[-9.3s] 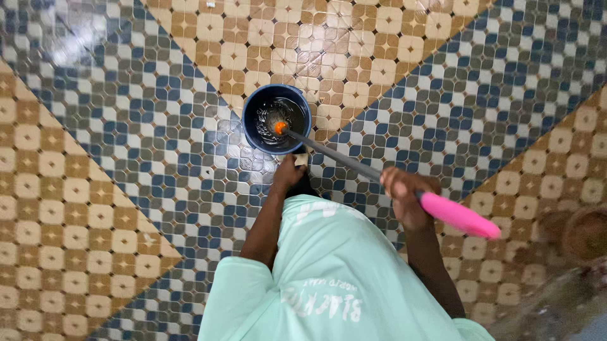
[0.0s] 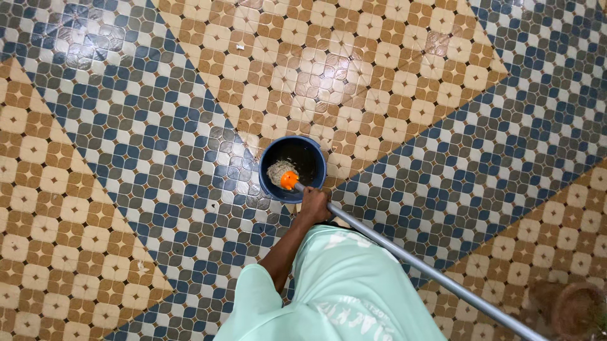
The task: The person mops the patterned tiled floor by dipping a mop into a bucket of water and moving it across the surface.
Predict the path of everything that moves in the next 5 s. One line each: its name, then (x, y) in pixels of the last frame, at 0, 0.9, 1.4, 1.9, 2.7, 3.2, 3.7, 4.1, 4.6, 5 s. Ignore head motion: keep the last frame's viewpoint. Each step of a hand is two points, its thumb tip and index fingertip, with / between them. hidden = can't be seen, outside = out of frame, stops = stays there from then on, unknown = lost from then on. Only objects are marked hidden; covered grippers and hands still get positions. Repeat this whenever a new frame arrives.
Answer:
string mop with grey pole and pink grip: (389, 246) (434, 225) (499, 215) (548, 184) outside outside outside outside outside outside
left hand: (329, 210)/(329, 204) (343, 200)/(336, 193) (347, 190)/(343, 186) (382, 157)/(373, 153) (479, 97)/(477, 94) outside outside outside outside outside

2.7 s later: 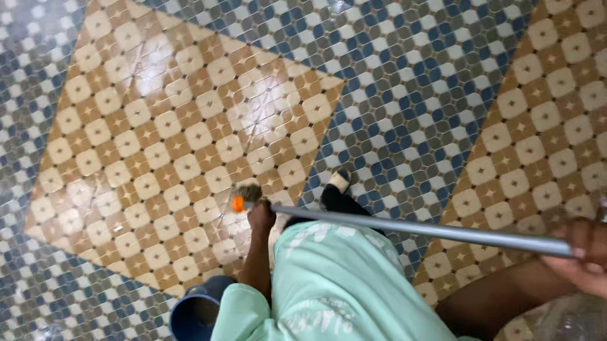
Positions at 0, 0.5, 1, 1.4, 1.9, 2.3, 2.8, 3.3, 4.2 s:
string mop with grey pole and pink grip: (389, 224) (437, 111) (494, 15) outside outside outside outside outside outside
left hand: (273, 207)/(271, 204) (365, 83)/(358, 79) (388, 25)/(386, 20) outside outside outside outside outside outside
right hand: outside/(602, 268) outside outside outside outside outside outside outside outside

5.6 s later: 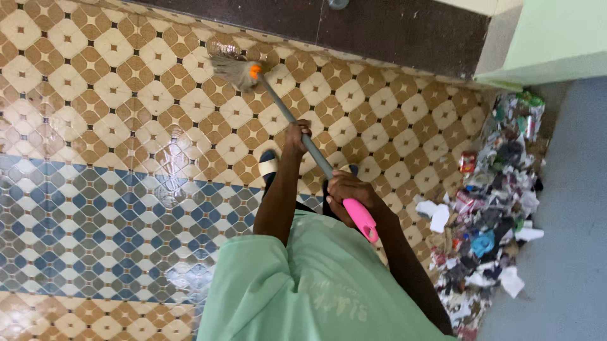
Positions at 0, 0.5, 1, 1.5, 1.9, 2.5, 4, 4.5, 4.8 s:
string mop with grey pole and pink grip: (308, 144) (428, 161) (445, 168) (338, 149) (251, 155) (293, 165) (376, 167) (270, 181) (268, 183)
left hand: (304, 118)/(302, 119) (411, 142)/(415, 146) (440, 155)/(441, 156) (333, 111)/(333, 112) (247, 125)/(246, 129) (291, 148)/(292, 149) (370, 149)/(371, 150) (264, 153)/(261, 159) (258, 157)/(258, 161)
right hand: (330, 197)/(340, 199) (472, 216)/(480, 220) (454, 210)/(465, 212) (339, 205)/(351, 203) (284, 221)/(293, 221) (344, 218)/(356, 220) (372, 225)/(383, 221) (300, 244)/(312, 243) (311, 236)/(327, 233)

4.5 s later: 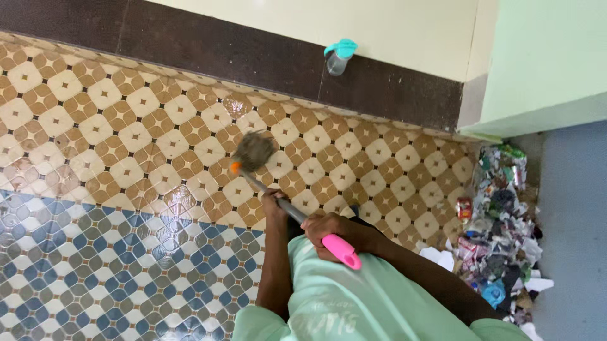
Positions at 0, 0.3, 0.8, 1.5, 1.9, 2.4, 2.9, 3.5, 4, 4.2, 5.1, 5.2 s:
string mop with grey pole and pink grip: (283, 203) (281, 205) (356, 193) (470, 215) (431, 211) (373, 238) (341, 272) (453, 272) (515, 290) (497, 282) (361, 280) (341, 283)
left hand: (275, 184)/(272, 190) (269, 188)/(269, 192) (331, 178)/(331, 182) (450, 207)/(446, 209) (410, 203)/(408, 206) (352, 221)/(354, 228) (315, 242)/(316, 246) (418, 265)/(417, 258) (489, 275)/(482, 273) (471, 269)/(467, 269) (347, 257)/(347, 259) (328, 258)/(328, 261)
right hand: (315, 249)/(327, 246) (326, 241)/(341, 236) (412, 222)/(419, 224) (478, 250)/(493, 252) (412, 249)/(421, 243) (356, 311)/(361, 301) outside/(383, 338) outside outside outside/(518, 338) outside outside

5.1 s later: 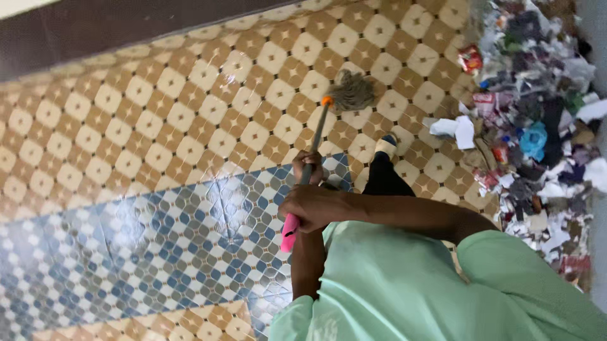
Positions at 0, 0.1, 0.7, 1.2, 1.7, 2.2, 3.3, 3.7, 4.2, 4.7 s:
string mop with grey pole and pink grip: (310, 161) (292, 172) (289, 192) (397, 160) (475, 165) (419, 186) (350, 225) (426, 242) (445, 260) (348, 273)
left hand: (307, 151)/(309, 153) (290, 160)/(292, 162) (289, 182)/(293, 183) (395, 174)/(399, 164) (463, 154)/(463, 158) (408, 163)/(409, 167) (349, 206)/(351, 209) (410, 217)/(412, 225) (436, 237)/(434, 242) (346, 245)/(346, 249)
right hand: (301, 226)/(298, 218) (293, 237)/(290, 229) (336, 245)/(336, 235) (462, 222)/(468, 213) (496, 224)/(507, 217) (424, 309)/(429, 277) (390, 301)/(406, 298) outside/(475, 338) (436, 338)/(446, 334) outside

